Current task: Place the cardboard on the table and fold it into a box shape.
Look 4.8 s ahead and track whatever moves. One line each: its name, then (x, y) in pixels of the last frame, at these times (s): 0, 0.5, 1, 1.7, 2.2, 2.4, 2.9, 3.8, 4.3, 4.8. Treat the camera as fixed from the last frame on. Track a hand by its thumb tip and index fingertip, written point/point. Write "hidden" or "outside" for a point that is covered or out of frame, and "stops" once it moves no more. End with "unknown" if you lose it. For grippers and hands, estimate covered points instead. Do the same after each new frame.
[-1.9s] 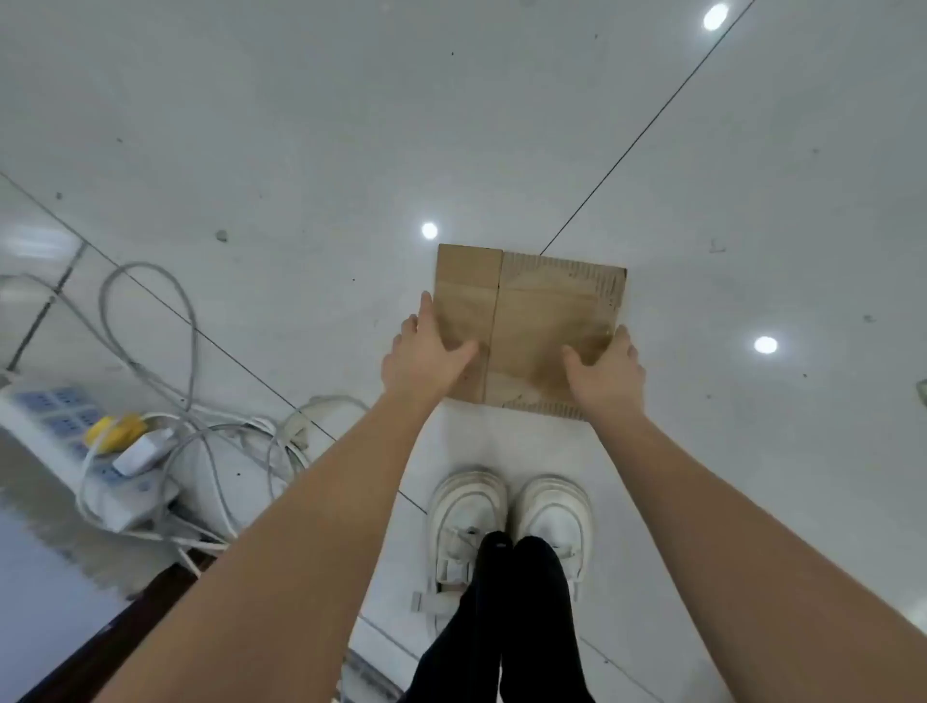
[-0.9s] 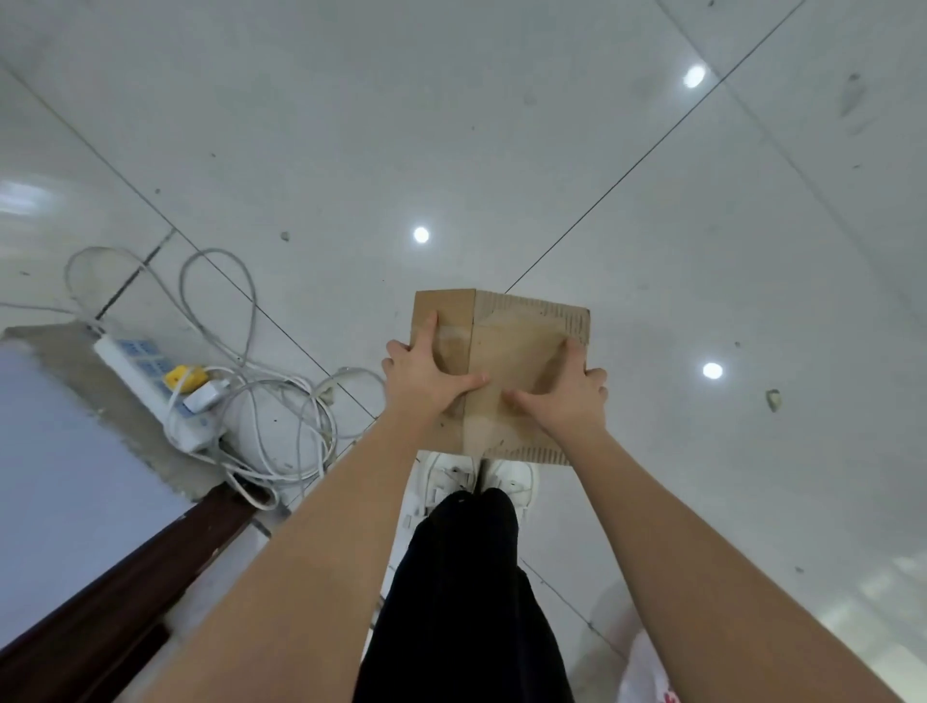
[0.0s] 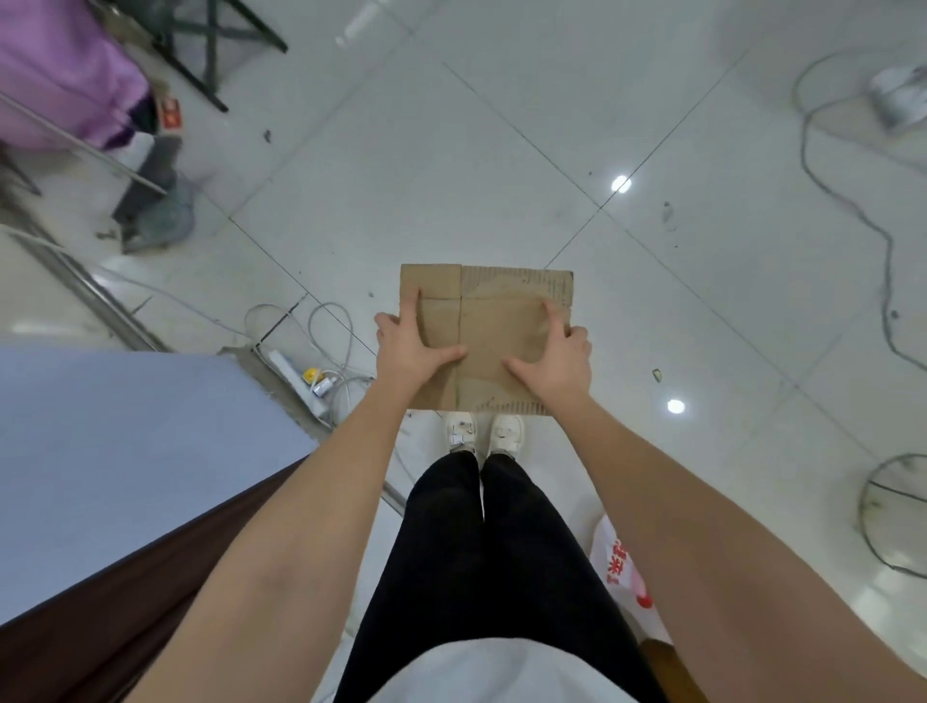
small brown cardboard box: (485, 339) (469, 262) (463, 123) outside outside outside outside outside outside outside
left hand: (470, 347)/(415, 287) (440, 286)/(391, 206) (439, 147)/(378, 70) outside outside outside outside outside outside outside
right hand: (503, 356)/(549, 298) (491, 285)/(551, 212) (488, 141)/(540, 61) outside outside outside outside outside outside outside

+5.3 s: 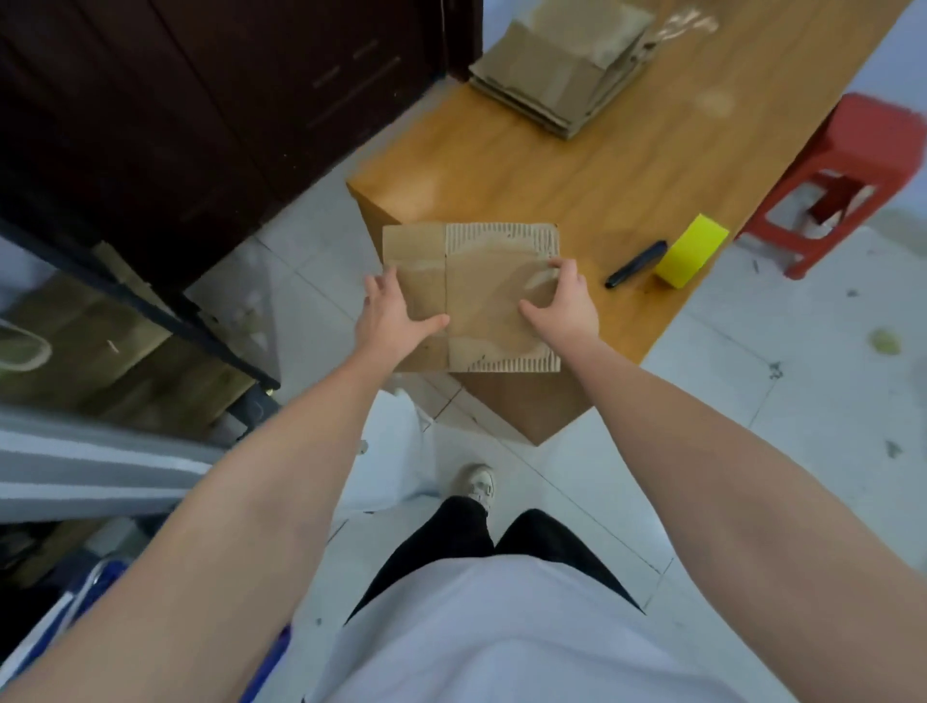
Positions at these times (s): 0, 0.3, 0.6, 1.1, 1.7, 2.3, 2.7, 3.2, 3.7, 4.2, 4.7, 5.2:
small brown cardboard box: (472, 297) (504, 265) (527, 240) (540, 232) (526, 223) (522, 230) (523, 230) (519, 223) stops
left hand: (450, 316)/(390, 266) (478, 276)/(431, 220) (495, 244)/(458, 185) (509, 231)/(487, 170) (499, 214)/(489, 177) (493, 220)/(483, 186) (492, 225)/(484, 186) (481, 218)/(479, 189) (461, 214)/(474, 198) (478, 208)/(486, 184) (475, 212)/(478, 199) (472, 210)/(478, 196)
right hand: (524, 299)/(552, 264) (553, 273)/(585, 245) (572, 259)/(605, 234) (551, 265)/(599, 238) (529, 250)/(589, 226) (536, 256)/(559, 212) (535, 247)/(557, 204) (544, 247)/(557, 200) (539, 260)/(558, 197) (532, 258)/(561, 215) (531, 252)/(562, 216) (525, 231)/(556, 225)

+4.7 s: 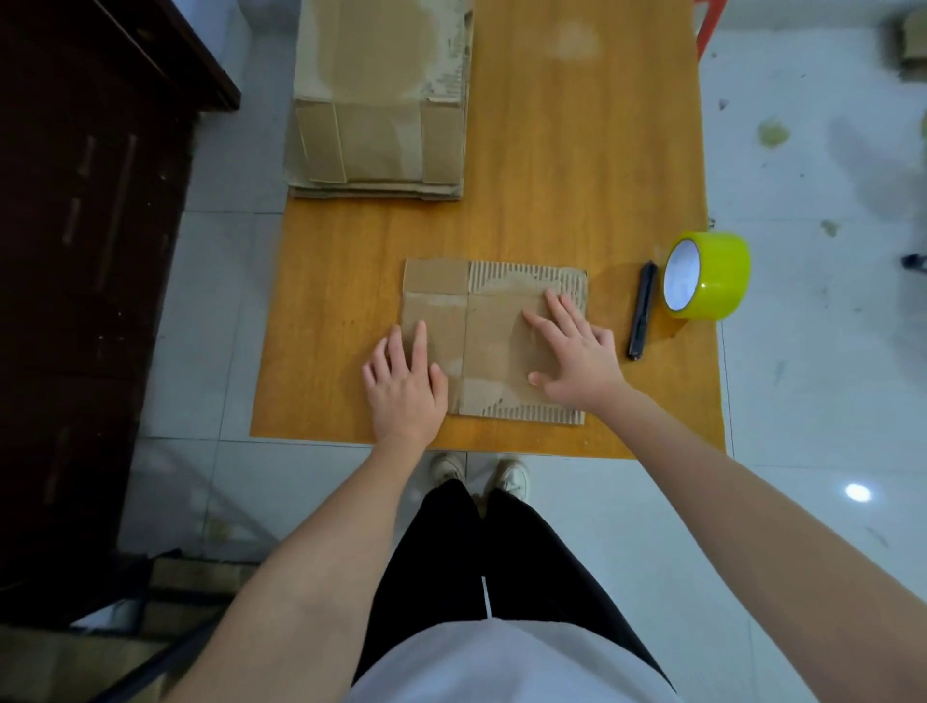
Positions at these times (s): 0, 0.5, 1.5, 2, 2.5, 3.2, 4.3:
small brown cardboard box: (494, 341) (488, 346) (484, 358) (481, 346) (478, 337) (473, 383) (476, 392)
left hand: (432, 366)/(416, 336) (427, 364)/(414, 333) (433, 360)/(407, 332) (429, 367)/(377, 316) (439, 374)/(356, 297) (438, 420)/(373, 309) (409, 398)/(409, 353)
right hand: (526, 370)/(529, 304) (507, 356)/(527, 316) (551, 361)/(570, 348) (524, 370)/(570, 323) (524, 363)/(592, 311) (548, 414)/(530, 360) (567, 397)/(555, 360)

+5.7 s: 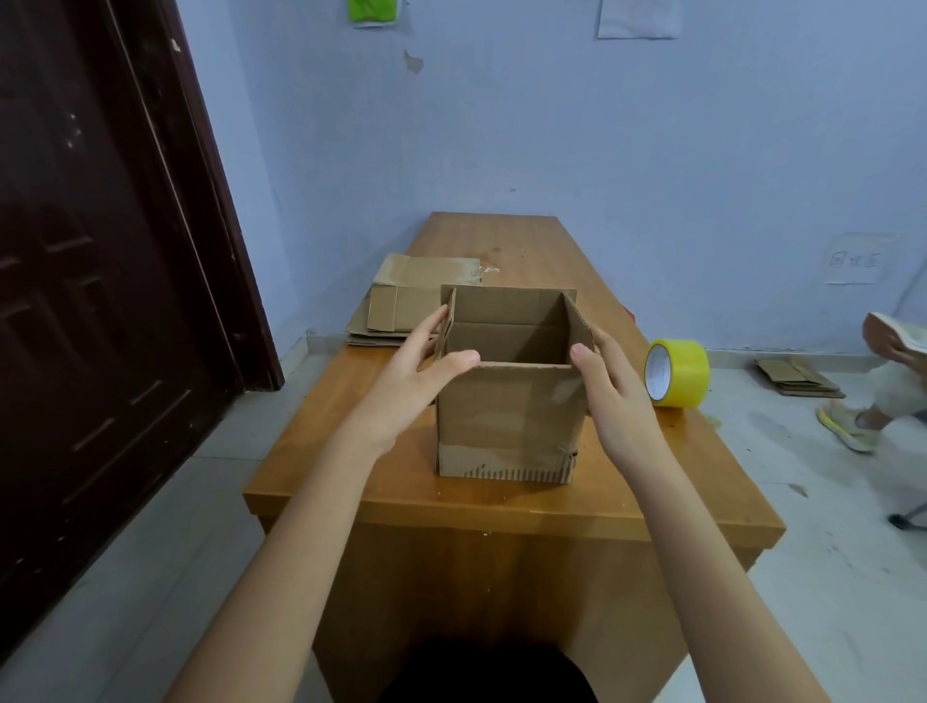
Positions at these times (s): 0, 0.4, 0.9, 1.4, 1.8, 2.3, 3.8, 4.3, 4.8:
left hand: (484, 343)/(450, 296) (479, 356)/(470, 323) (463, 334)/(469, 341) (448, 339)/(439, 289) (449, 334)/(446, 283) (447, 334)/(470, 322) (452, 447)/(440, 372) (448, 455)/(433, 383) (430, 460)/(432, 396)
right hand: (575, 340)/(576, 319) (572, 362)/(563, 332) (578, 355)/(561, 350) (567, 354)/(594, 311) (561, 352)/(572, 308) (566, 351)/(553, 335) (570, 391)/(567, 388) (559, 418)/(574, 377) (539, 470)/(560, 399)

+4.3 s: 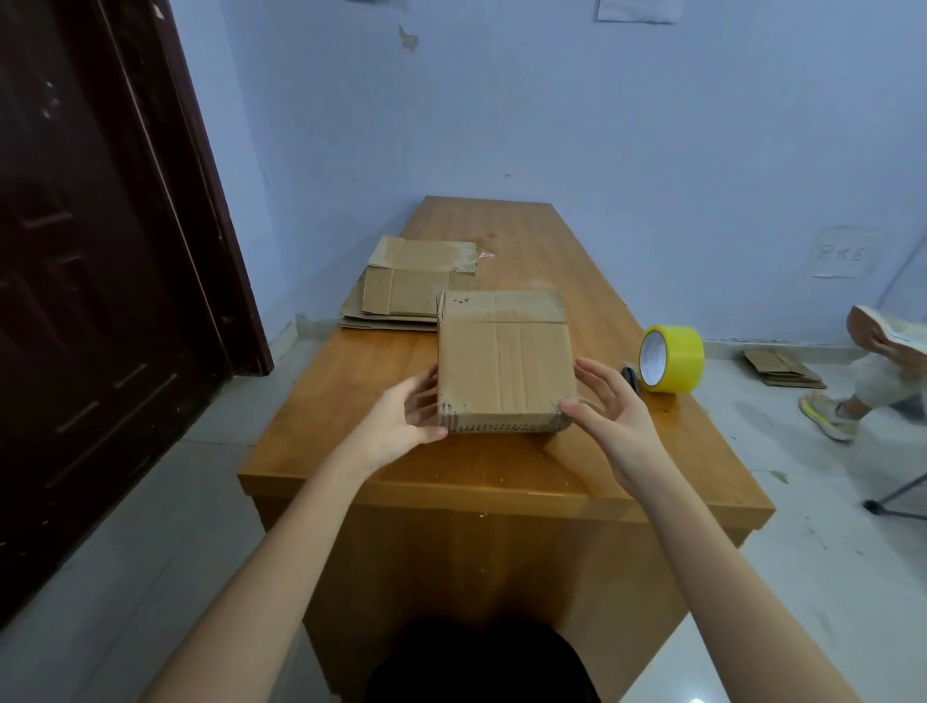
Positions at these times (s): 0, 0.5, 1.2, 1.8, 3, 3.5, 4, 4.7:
small brown cardboard box: (504, 365) (501, 383) (503, 381) (500, 385) (498, 395) stops
left hand: (446, 437)/(431, 366) (427, 442)/(430, 379) (438, 350)/(434, 356) (448, 314)/(425, 341) (464, 395)/(458, 353) (459, 367)/(460, 358) (447, 365)/(430, 325) (456, 364)/(448, 293)
right hand: (558, 401)/(573, 361) (536, 453)/(558, 383) (581, 343)/(569, 358) (542, 350)/(566, 354) (549, 392)/(558, 348) (559, 396)/(548, 369) (553, 372)/(557, 381) (549, 376)/(544, 338)

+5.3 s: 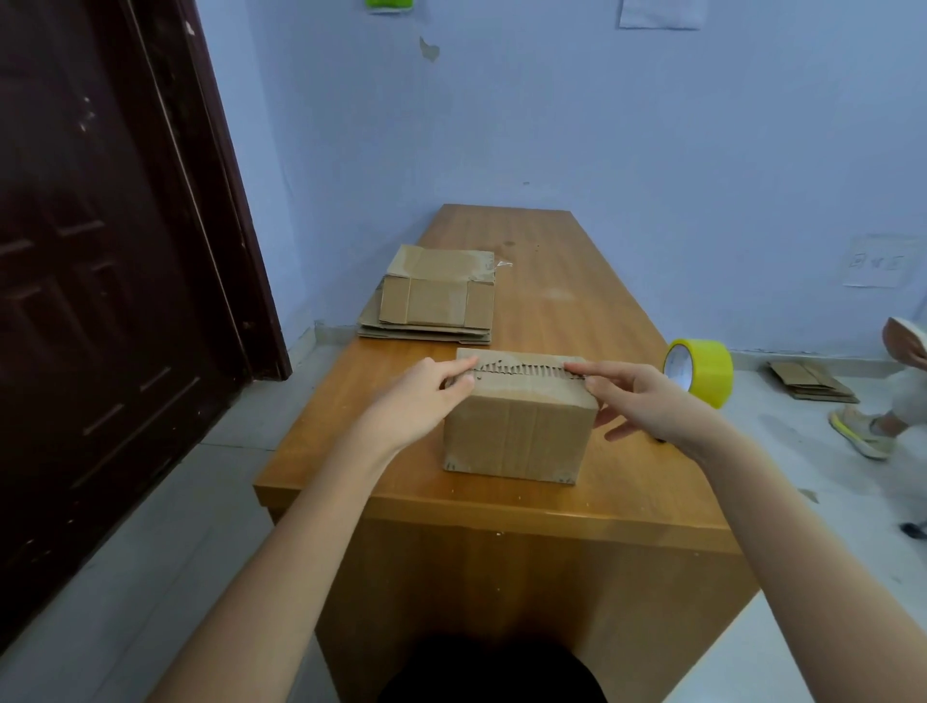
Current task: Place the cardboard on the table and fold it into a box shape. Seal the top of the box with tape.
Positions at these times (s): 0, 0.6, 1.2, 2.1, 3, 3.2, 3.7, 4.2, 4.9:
small brown cardboard box: (519, 416) (538, 405) (538, 400) (549, 394) stops
yellow tape roll: (698, 373) (698, 373) (700, 370) (705, 387) (719, 396) (720, 396) (722, 394) (712, 394) (708, 356)
left hand: (472, 371)/(478, 350) (493, 358)/(496, 334) (499, 349)/(501, 334) (509, 346)/(513, 328) stops
right hand: (585, 378)/(559, 367) (712, 322)/(721, 343) (672, 341)/(690, 336) (669, 360)/(687, 346) (682, 363)/(700, 357) (685, 368)/(701, 371) (689, 381)/(707, 389) (688, 367)/(696, 368) (681, 333)/(688, 348)

